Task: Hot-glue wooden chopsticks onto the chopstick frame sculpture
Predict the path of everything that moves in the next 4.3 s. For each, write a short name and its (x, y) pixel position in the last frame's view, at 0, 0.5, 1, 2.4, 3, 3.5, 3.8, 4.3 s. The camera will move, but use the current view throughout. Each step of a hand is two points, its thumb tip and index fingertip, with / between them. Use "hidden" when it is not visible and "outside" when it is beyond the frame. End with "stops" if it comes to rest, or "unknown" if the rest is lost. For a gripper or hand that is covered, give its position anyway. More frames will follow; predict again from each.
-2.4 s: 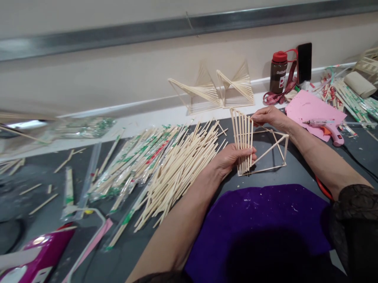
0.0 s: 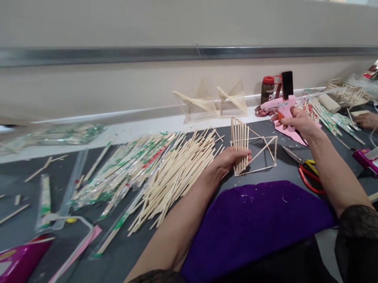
pink hot glue gun: (282, 106) (274, 109) (269, 113) stops
right hand: (280, 121)/(277, 115) (272, 115)/(275, 126) (267, 120)/(272, 129) (266, 122)/(274, 130) (266, 121)/(275, 130) (266, 121)/(275, 130) (265, 122)/(274, 131) (268, 121)/(276, 130)

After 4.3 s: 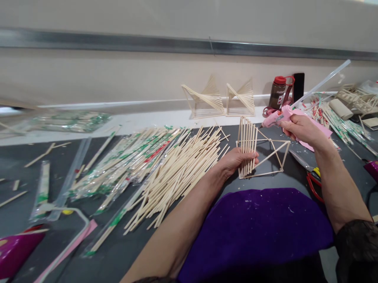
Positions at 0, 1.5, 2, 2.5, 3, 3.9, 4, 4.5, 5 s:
pink hot glue gun: (282, 116) (282, 116) (284, 117) (307, 106) (296, 135) (280, 174) (280, 175) (278, 178) (281, 178)
right hand: (279, 123)/(286, 134) (279, 123)/(285, 134) (281, 124)/(288, 135) (304, 113)/(301, 124) unknown

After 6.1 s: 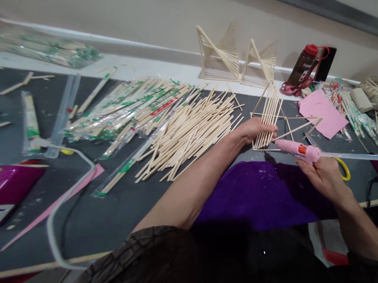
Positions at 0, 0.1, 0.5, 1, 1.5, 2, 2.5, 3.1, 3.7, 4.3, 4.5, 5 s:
pink hot glue gun: (301, 149) (300, 150) (300, 150) (343, 136) (322, 117) (322, 121) stops
right hand: (299, 159)/(296, 159) (299, 160)/(295, 158) (299, 160)/(296, 161) (337, 140)/(325, 149) (324, 112)/(324, 118) (328, 117)/(327, 126) (269, 147)/(270, 147) (268, 143)/(267, 144) stops

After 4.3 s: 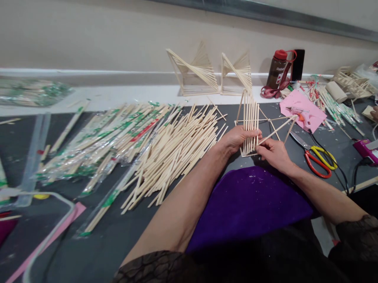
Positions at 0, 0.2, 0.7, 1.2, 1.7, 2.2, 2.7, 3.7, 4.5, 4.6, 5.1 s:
chopstick frame sculpture: (262, 127) (262, 127) (263, 128) (260, 129) (259, 132) stops
right hand: (257, 147)/(257, 152) (257, 147)/(256, 152) (256, 147)/(256, 151) (255, 150)/(256, 155) (274, 96)/(273, 102) (258, 107)/(255, 108) (258, 109)/(256, 109) (253, 108)/(253, 109) stops

